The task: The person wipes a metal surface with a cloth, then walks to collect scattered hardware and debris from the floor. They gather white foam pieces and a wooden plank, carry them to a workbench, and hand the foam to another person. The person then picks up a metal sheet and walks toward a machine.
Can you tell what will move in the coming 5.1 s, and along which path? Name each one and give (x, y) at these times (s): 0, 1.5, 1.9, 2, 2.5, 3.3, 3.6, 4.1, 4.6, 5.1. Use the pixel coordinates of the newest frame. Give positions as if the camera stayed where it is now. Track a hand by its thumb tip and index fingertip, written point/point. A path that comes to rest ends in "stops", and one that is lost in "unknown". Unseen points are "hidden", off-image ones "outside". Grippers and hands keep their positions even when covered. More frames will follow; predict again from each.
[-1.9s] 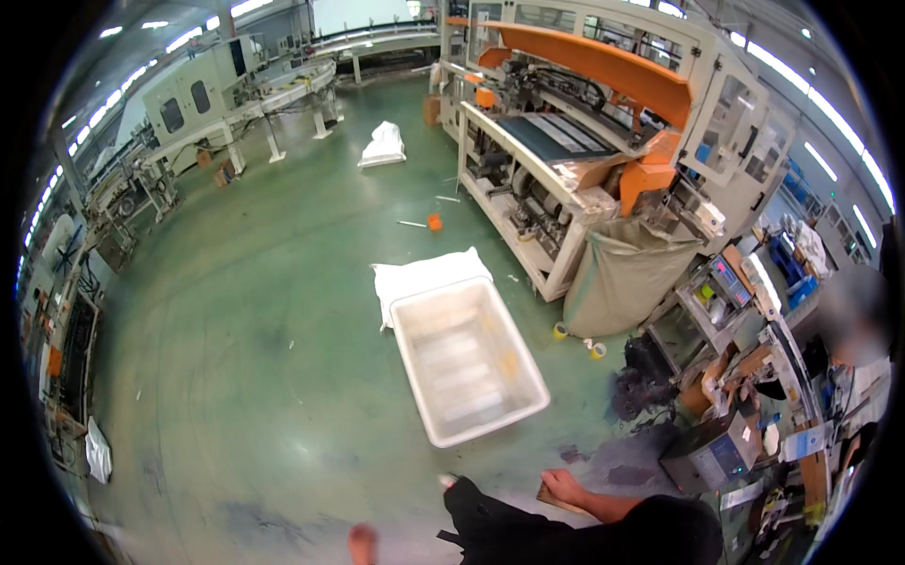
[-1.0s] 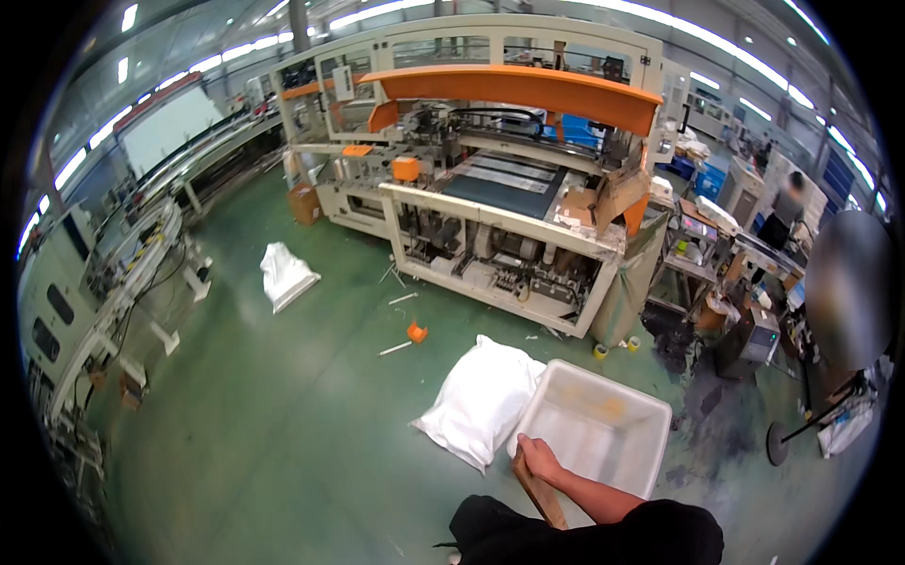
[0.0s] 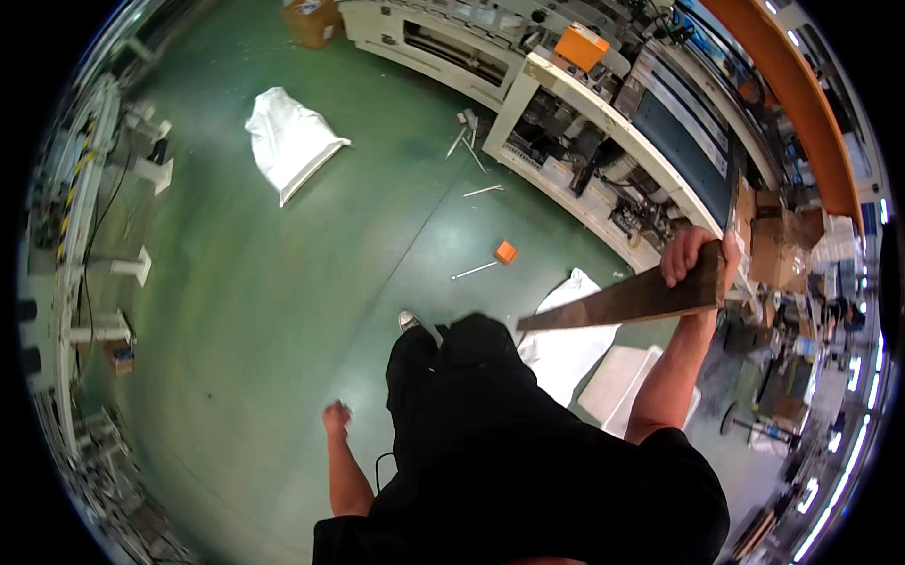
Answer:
long wooden plank: (622, 302) outside outside outside outside outside outside outside outside outside
left hand: (338, 404)/(342, 405) (218, 84)/(220, 85) (214, 112)/(213, 117) (201, 98)/(201, 102) (198, 28)/(199, 29) outside outside outside outside outside
right hand: (732, 230)/(694, 266) outside outside outside outside outside outside outside outside outside

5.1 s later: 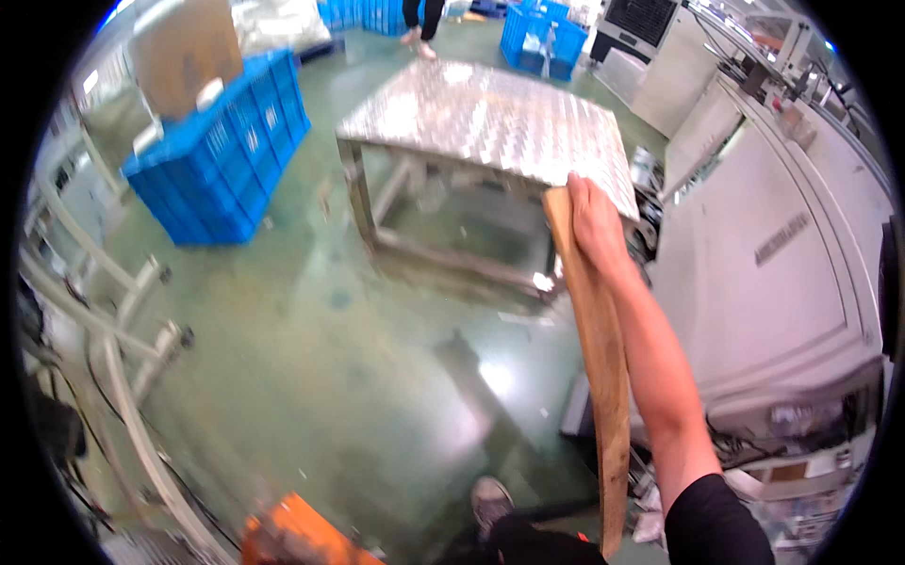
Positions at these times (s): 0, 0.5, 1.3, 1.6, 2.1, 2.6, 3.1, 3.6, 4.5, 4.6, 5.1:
long wooden plank: (604, 353) (557, 211) (480, 100) (467, 275) (467, 275) (467, 275) hidden hidden hidden hidden hidden
left hand: (392, 552)/(388, 544) (407, 135)/(395, 117) (396, 138)/(400, 122) (399, 91)/(423, 88) (386, 52)/(383, 63) (436, 28)/(450, 37) (503, 16)/(498, 25) (564, 24)/(563, 28) outside outside outside
right hand: (580, 178)/(579, 191) (500, 117)/(532, 104) (493, 74)/(510, 77) (508, 68)/(537, 67) (459, 106)/(491, 123) (530, 37)/(540, 48) (594, 62)/(595, 69) (626, 54)/(626, 58) (654, 61)/(652, 64) (662, 67)/(660, 70) (683, 40)/(684, 44)

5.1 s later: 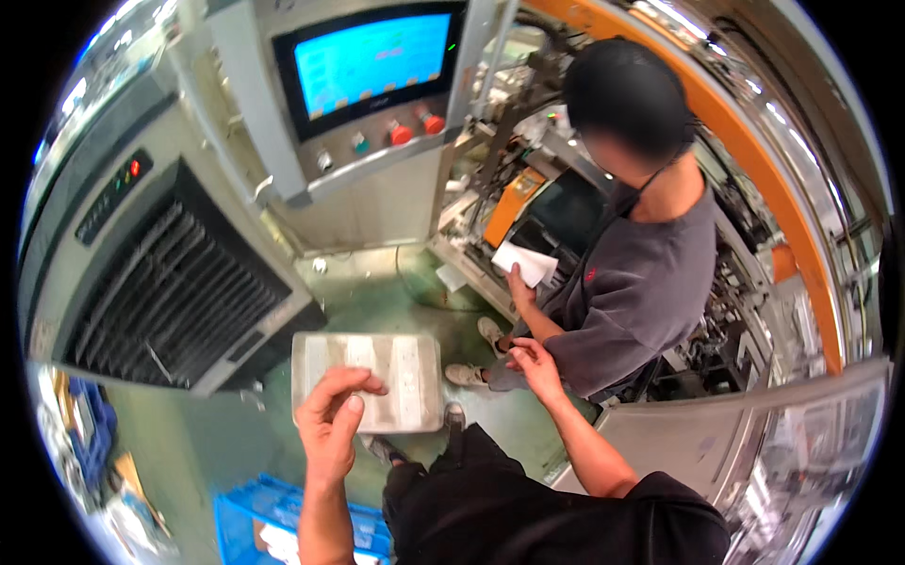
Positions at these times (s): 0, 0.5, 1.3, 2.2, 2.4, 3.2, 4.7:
left hand: (358, 405)/(360, 382) (332, 432)/(337, 428) (314, 427)/(318, 428) (353, 488)/(348, 486) (354, 490)/(348, 485) (354, 468)/(355, 472) (538, 189)/(534, 195)
right hand: (515, 352)/(512, 346) (522, 356)/(520, 351) (410, 268)/(431, 240) (396, 110)/(420, 63) (390, 107)/(414, 59) (416, 157)/(425, 115) (554, 140)/(552, 129)

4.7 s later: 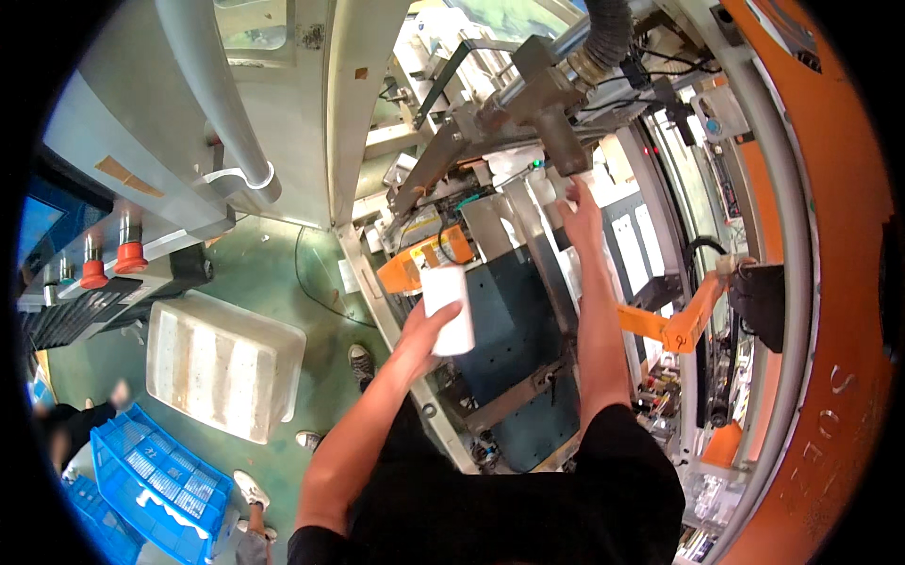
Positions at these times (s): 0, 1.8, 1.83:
white flat paper roll: (448, 309) (391, 357) (392, 353)
left hand: (458, 305)/(456, 298) (394, 352)/(397, 341) (394, 351)/(399, 340)
right hand: (551, 210)/(560, 189) (556, 196)/(543, 172) (558, 191)/(545, 169)

